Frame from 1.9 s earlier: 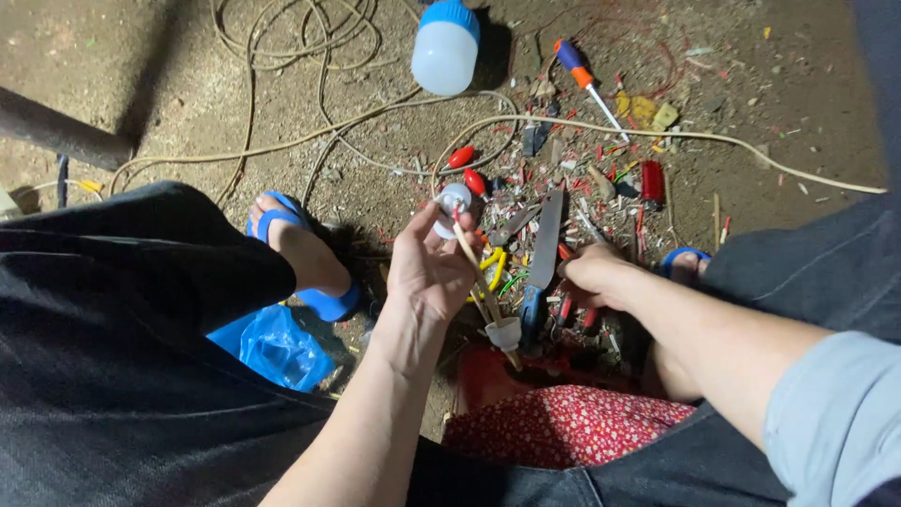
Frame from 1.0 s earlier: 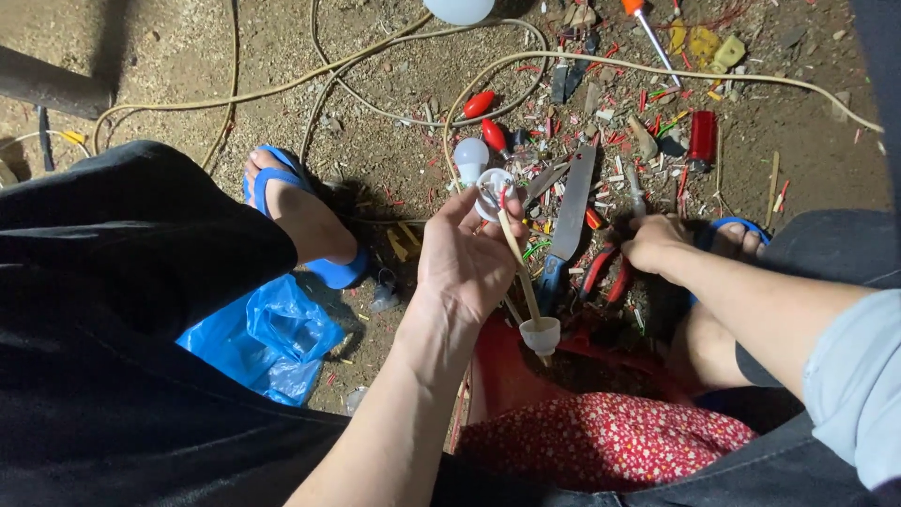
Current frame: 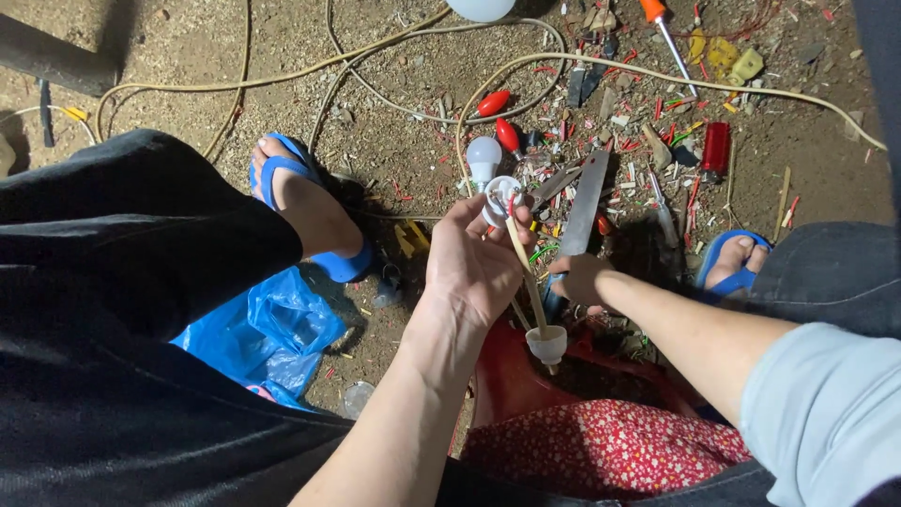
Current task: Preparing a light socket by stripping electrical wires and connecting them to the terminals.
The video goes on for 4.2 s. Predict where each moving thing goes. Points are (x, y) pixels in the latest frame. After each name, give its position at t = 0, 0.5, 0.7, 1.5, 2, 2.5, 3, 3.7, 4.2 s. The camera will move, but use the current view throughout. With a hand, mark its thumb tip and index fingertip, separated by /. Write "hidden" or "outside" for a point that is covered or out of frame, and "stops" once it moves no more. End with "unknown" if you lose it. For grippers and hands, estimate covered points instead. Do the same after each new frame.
white light socket: (503, 199) (503, 201) (503, 201) (500, 201) (505, 205) (503, 197) (490, 191) (484, 179) (469, 179)
white socket cap: (546, 344) (547, 345) (547, 345) (546, 343) (547, 347) (544, 340) (539, 333) (552, 319) (574, 307)
beige electrical cord: (525, 268) (525, 268) (526, 269) (525, 269) (527, 271) (525, 266) (518, 258) (524, 240) (541, 248)
blue-handled knife: (577, 232) (581, 233) (577, 233) (628, 236) (626, 295) stops
left hand: (477, 195)/(501, 197) (477, 198)/(501, 199) (478, 199)/(502, 198) (477, 200)/(502, 200) (481, 201)/(505, 202) (477, 195)/(500, 196) (467, 190)/(489, 187) (460, 180)/(474, 170) (445, 166)/(467, 159)
right hand: (555, 288)/(554, 271) (565, 272)/(568, 260) (562, 263)/(571, 257) (616, 234)/(628, 241) (603, 259)/(595, 242) (578, 242)/(581, 238) (544, 150)/(546, 151) (506, 190)/(522, 208) (496, 208)/(504, 213)

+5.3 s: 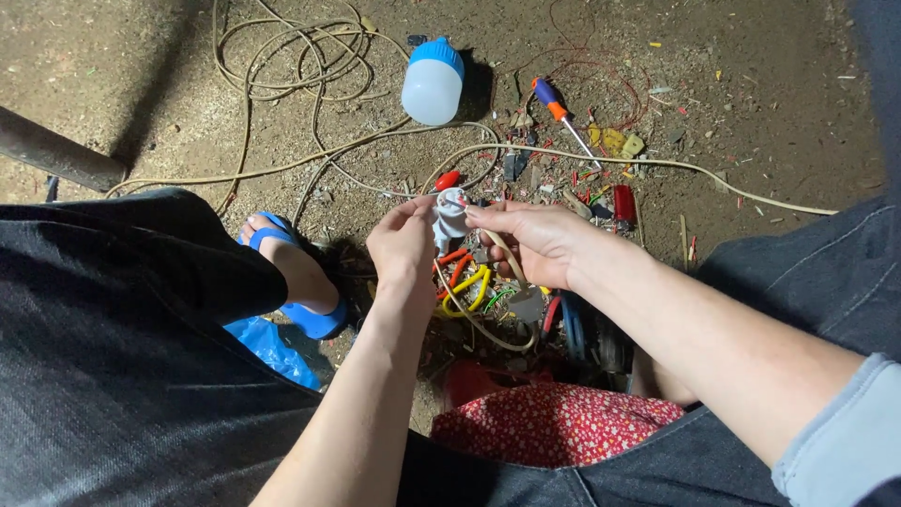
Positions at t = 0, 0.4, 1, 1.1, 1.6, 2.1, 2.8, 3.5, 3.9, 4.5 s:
beige electrical cord: (507, 253) (508, 253) (513, 251) (517, 249) (513, 249) (517, 249) (520, 248) (516, 260) (522, 269) (508, 246)
left hand: (429, 209)/(430, 202) (435, 197)/(429, 196) (440, 202)/(437, 206) (438, 201)/(437, 204) (445, 195)/(442, 205) (447, 202)/(448, 209) (453, 208)/(459, 215) (446, 213)/(444, 228) (443, 222)/(436, 238) (442, 207)/(435, 223)
right hand: (469, 211)/(482, 219) (469, 211)/(483, 217) (473, 208)/(486, 217) (476, 203)/(487, 214) (476, 208)/(485, 218) (474, 207)/(481, 220) (479, 203)/(484, 218) (471, 227)/(482, 232) (470, 232)/(477, 236) (464, 219)/(478, 226)

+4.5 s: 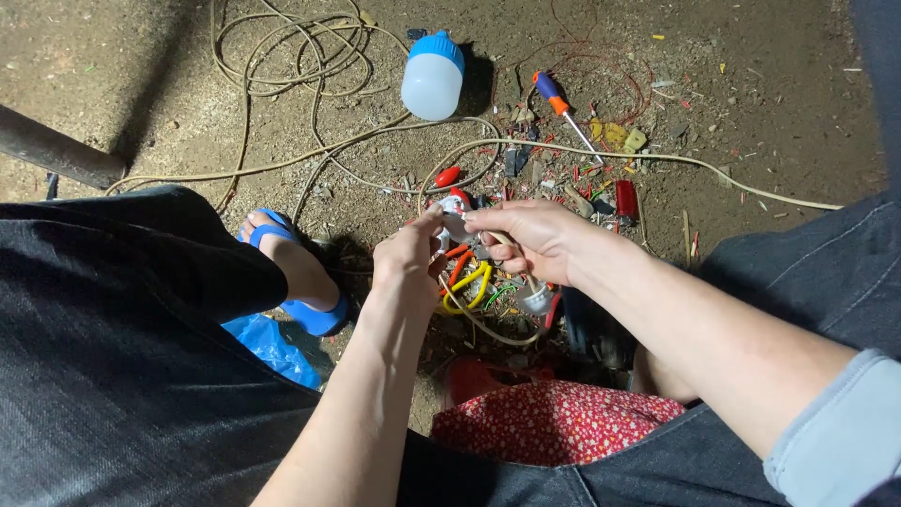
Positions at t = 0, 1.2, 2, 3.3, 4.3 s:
beige electrical cord: (510, 246) (508, 337) (506, 333) (507, 335) (513, 244)
left hand: (443, 207)/(436, 223) (437, 218)/(451, 223) (439, 220)/(455, 220) (440, 208)/(450, 215) (451, 200)/(449, 205)

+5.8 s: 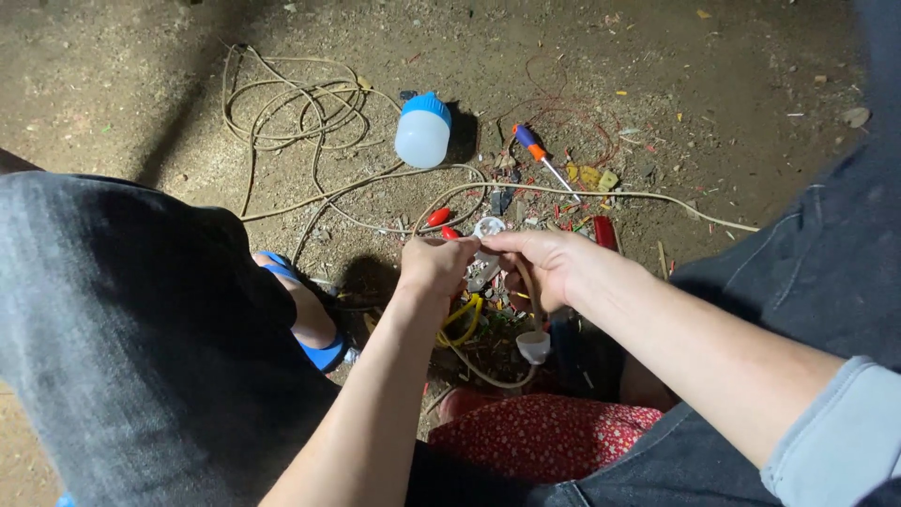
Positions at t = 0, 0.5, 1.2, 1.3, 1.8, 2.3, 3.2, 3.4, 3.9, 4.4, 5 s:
white socket cap: (534, 346) (543, 346) (553, 334) (556, 332) (544, 349) (552, 346) (545, 353) (545, 349) (546, 333) stops
left hand: (473, 244)/(465, 255) (489, 245)/(494, 238) (480, 260)/(480, 276) (483, 261)/(482, 275) (495, 255)/(498, 250) (485, 267)/(481, 271) (490, 261)/(490, 256) (488, 257)/(486, 255) (480, 259)/(479, 275) (478, 246)/(480, 257) (487, 238)/(488, 229)
right hand: (487, 245)/(499, 254) (508, 247)/(521, 251) (491, 257)/(500, 258) (491, 258)/(499, 261) (513, 248)/(517, 259) (482, 263)/(498, 261) (513, 253)/(516, 262) (509, 256)/(513, 260) (488, 252)/(494, 255) (485, 244)/(497, 248) (497, 228)/(516, 235)

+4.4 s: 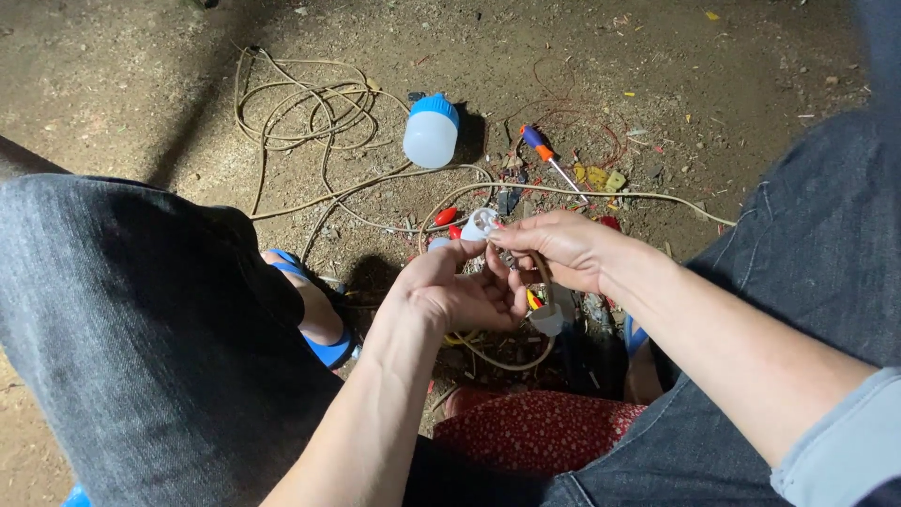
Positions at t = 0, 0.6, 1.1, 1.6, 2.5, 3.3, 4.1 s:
white light socket: (481, 225) (500, 217) (494, 222) (503, 231) (497, 230) (489, 235) (469, 251)
white socket cap: (546, 320) (545, 324) (546, 327) (550, 333) (544, 333) (545, 330) (525, 339)
beige electrical cord: (543, 275) (546, 271) (543, 274) (548, 278) (543, 277) (538, 274) (519, 303)
left hand: (484, 240)/(485, 250) (493, 232)/(494, 223) (487, 241)/(487, 255) (484, 244)/(478, 235) (477, 245)/(473, 259) (481, 240)/(480, 253) (474, 244)/(486, 248)
right hand: (491, 237)/(503, 242) (503, 223)/(521, 231) (496, 234)/(508, 238) (504, 240)/(518, 243) (500, 234)/(505, 243) (499, 238)/(506, 243) (479, 249)/(480, 232)

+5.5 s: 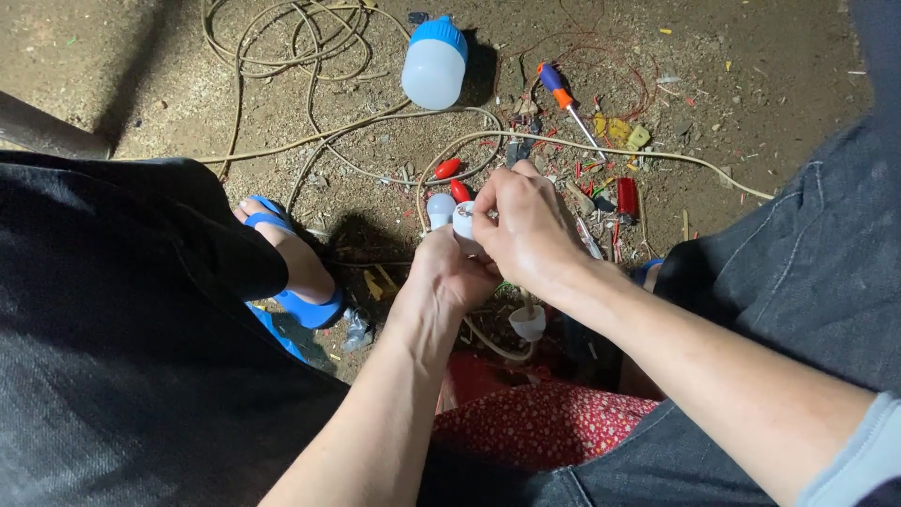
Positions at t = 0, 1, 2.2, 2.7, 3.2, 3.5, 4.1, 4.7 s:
white light socket: (467, 225) (473, 219) (487, 219) (481, 225) (481, 215) (475, 218) (477, 207) (480, 206)
white socket cap: (528, 323) (535, 315) (530, 317) (533, 317) (538, 309) (542, 303) stops
beige electrical cord: (527, 299) (534, 284) (525, 257) (523, 259) (531, 258) (532, 257) (546, 276) (545, 274)
left hand: (463, 221)/(490, 217) (447, 211)/(478, 222) (479, 184)/(472, 180) (469, 193)/(471, 201) (438, 194)/(459, 214) (454, 189)/(477, 212) (462, 189)/(482, 202) (465, 191)/(485, 202)
right hand: (484, 215)/(481, 217) (493, 209)/(487, 215) (493, 201)/(490, 202) (492, 212)/(487, 213) (496, 211)/(491, 203) (487, 210)/(484, 204) (493, 198)/(487, 201) (501, 198)/(492, 201)

